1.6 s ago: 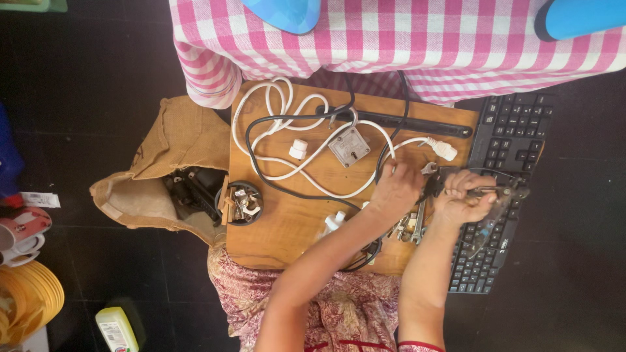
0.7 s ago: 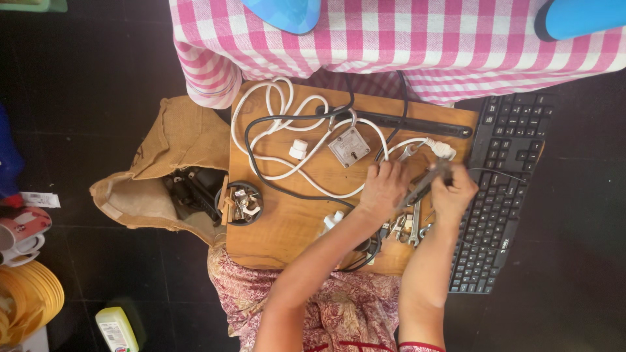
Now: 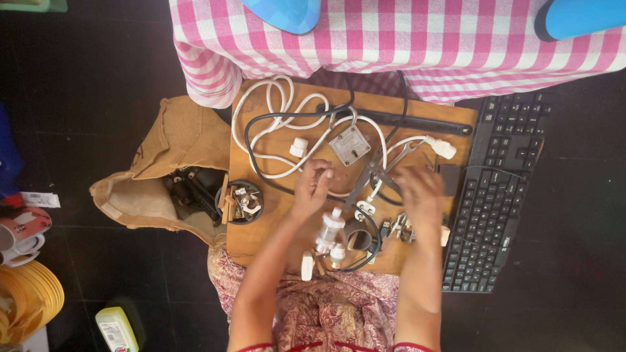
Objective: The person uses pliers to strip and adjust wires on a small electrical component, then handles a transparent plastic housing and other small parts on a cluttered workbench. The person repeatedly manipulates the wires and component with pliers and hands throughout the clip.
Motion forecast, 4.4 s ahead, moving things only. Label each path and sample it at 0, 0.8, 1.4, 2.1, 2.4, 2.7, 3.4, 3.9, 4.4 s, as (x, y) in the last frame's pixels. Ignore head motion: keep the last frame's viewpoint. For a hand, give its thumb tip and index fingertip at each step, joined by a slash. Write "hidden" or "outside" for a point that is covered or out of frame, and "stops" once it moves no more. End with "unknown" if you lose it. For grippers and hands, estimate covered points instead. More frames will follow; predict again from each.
round black container of small hardware: (243, 201) (243, 201) (243, 201) (243, 201) (255, 195) (273, 200) (283, 198) stops
left hand: (330, 172)/(328, 167) (321, 176)/(320, 172) (271, 213)/(274, 205) (229, 199)/(231, 188) (239, 197)/(242, 182) (260, 197)/(266, 187) (280, 188)/(284, 179) (276, 197)/(284, 184) (274, 196)/(281, 183)
right hand: (404, 180)/(406, 167) (410, 176)/(415, 170) (414, 175)/(419, 172) (258, 210)/(259, 195) (253, 210)/(255, 201) (277, 206)/(280, 199) (310, 235)/(299, 219) (299, 223)/(292, 202) (405, 203)/(402, 187)

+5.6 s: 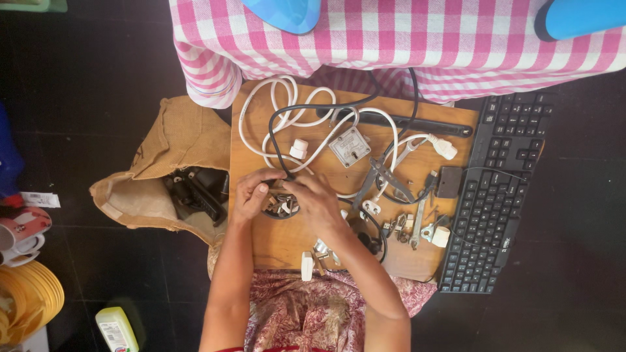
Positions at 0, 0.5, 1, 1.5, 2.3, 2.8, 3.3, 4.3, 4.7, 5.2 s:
left hand: (266, 184)/(280, 175) (278, 184)/(282, 178) (274, 179)/(280, 176) (275, 187)/(285, 177) (273, 186)/(283, 178) (272, 183)/(283, 177) (260, 190)/(283, 180) (277, 190)/(284, 182) stops
right hand: (294, 194)/(288, 183) (366, 208)/(359, 189) (435, 196)/(439, 196) (300, 248)/(288, 227) (438, 210)/(443, 212) (416, 208)/(420, 207) (290, 221)/(279, 208) (415, 208)/(422, 206) (294, 212)/(290, 197) (406, 222)/(406, 216)

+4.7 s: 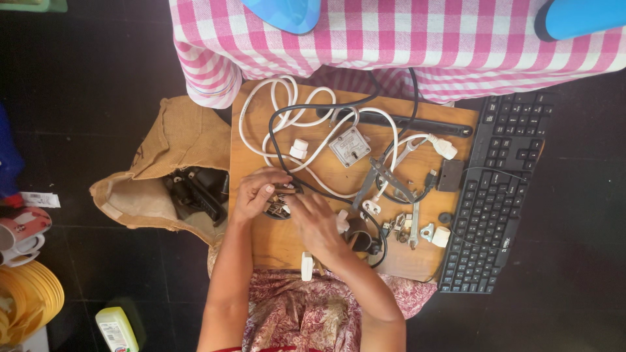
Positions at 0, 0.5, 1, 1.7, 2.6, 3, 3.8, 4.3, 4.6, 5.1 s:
left hand: (273, 185)/(284, 179) (275, 189)/(284, 179) (274, 188)/(284, 180) (259, 192)/(285, 179) (262, 192)/(283, 177) (263, 192)/(283, 177) (265, 191)/(284, 179) (281, 204)/(286, 182) (296, 233)/(294, 180) (297, 217)/(290, 177)
right hand: (293, 211)/(289, 196) (405, 221)/(405, 215) (406, 215)/(408, 202) (334, 233)/(334, 224) (390, 218)/(401, 212) (398, 209)/(410, 201) (318, 249)/(326, 228) (309, 235)/(327, 208) (305, 223)/(325, 195) (336, 221)/(335, 209)

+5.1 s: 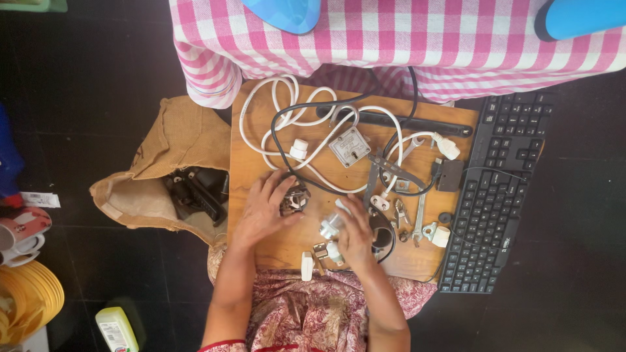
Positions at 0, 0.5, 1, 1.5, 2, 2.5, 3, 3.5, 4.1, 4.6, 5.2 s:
round black container of small hardware: (292, 198) (292, 196) (196, 186) hidden hidden hidden hidden hidden hidden hidden hidden
transparent plastic housing with white ends: (333, 222) (327, 219) (330, 216) (329, 217) (332, 217) (366, 196) (359, 197) (338, 188) (366, 171) (366, 173) (359, 171)
left hand: (298, 216)/(291, 177) (298, 216)/(298, 181) (211, 204)/(183, 169) (187, 163)/(171, 154) (228, 207)/(227, 198) (354, 199)/(359, 174) (354, 207)/(357, 182) (330, 186)/(329, 175) (366, 181)/(358, 150) (368, 186)/(361, 157) (354, 168)/(351, 156)
right hand: (337, 221)/(336, 208) (332, 225)/(331, 207) (336, 223)/(334, 205) (335, 222)/(334, 204) (352, 224)/(336, 199) (369, 217)/(388, 191) (361, 210)/(376, 187) (338, 203)/(351, 174) (377, 179)/(377, 159) (382, 176)/(376, 157) (358, 181)/(373, 157)

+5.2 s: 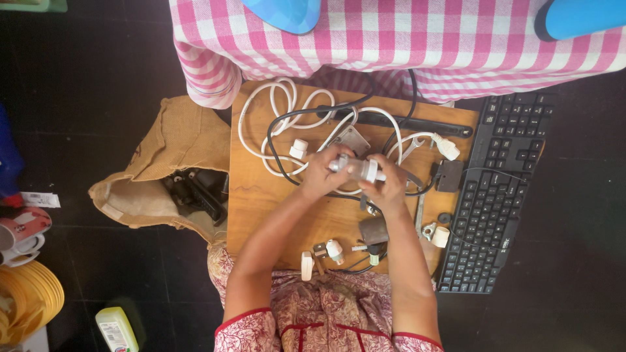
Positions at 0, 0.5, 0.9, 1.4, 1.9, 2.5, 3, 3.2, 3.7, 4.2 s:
transparent plastic housing with white ends: (357, 168) (350, 168) (348, 160) (350, 160) (353, 161) (351, 164) (346, 156) (347, 155) (366, 161) (366, 168)
left hand: (352, 168)/(349, 156) (343, 167)/(340, 153) (343, 156)/(340, 146) (343, 155)/(340, 145) (342, 158)/(340, 146) (348, 167)/(347, 152) (342, 158)/(339, 140) (346, 166)/(338, 142) (353, 172)/(357, 149) (357, 182)/(354, 157)
right hand: (356, 180)/(371, 156) (366, 196)/(372, 154) (356, 177)/(361, 164) (360, 175)/(368, 151) (366, 174)/(375, 149) (357, 174)/(366, 154) (365, 170)/(372, 152) (363, 174)/(376, 146) (385, 173)/(377, 151) (383, 174)/(372, 158)

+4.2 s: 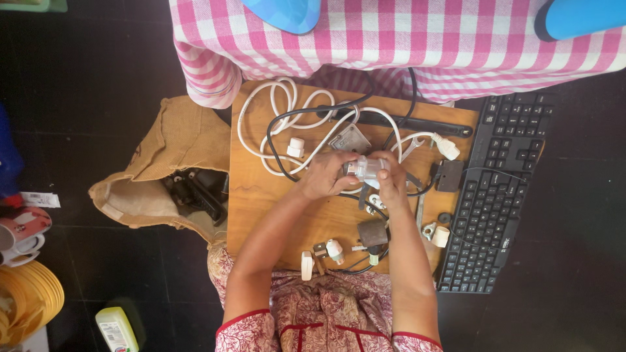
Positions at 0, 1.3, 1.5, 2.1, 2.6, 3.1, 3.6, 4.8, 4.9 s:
transparent plastic housing with white ends: (367, 168) (367, 168) (367, 168) (364, 169) (358, 169) (357, 168) (357, 168) (359, 182) (366, 180)
left hand: (357, 182)/(354, 157) (362, 183)/(360, 153) (365, 188)/(360, 154) (365, 193)/(361, 154) (349, 175)/(351, 152) (349, 178)/(340, 153) (342, 157)/(339, 153) (365, 198)/(362, 169) (363, 192)/(367, 166)
right hand: (383, 174)/(372, 158) (378, 173)/(371, 157) (379, 173)/(372, 156) (376, 176)/(369, 156) (360, 181)/(362, 162) (368, 181)/(363, 159) (357, 179)/(364, 158) (392, 198)/(382, 163) (380, 196)/(381, 162)

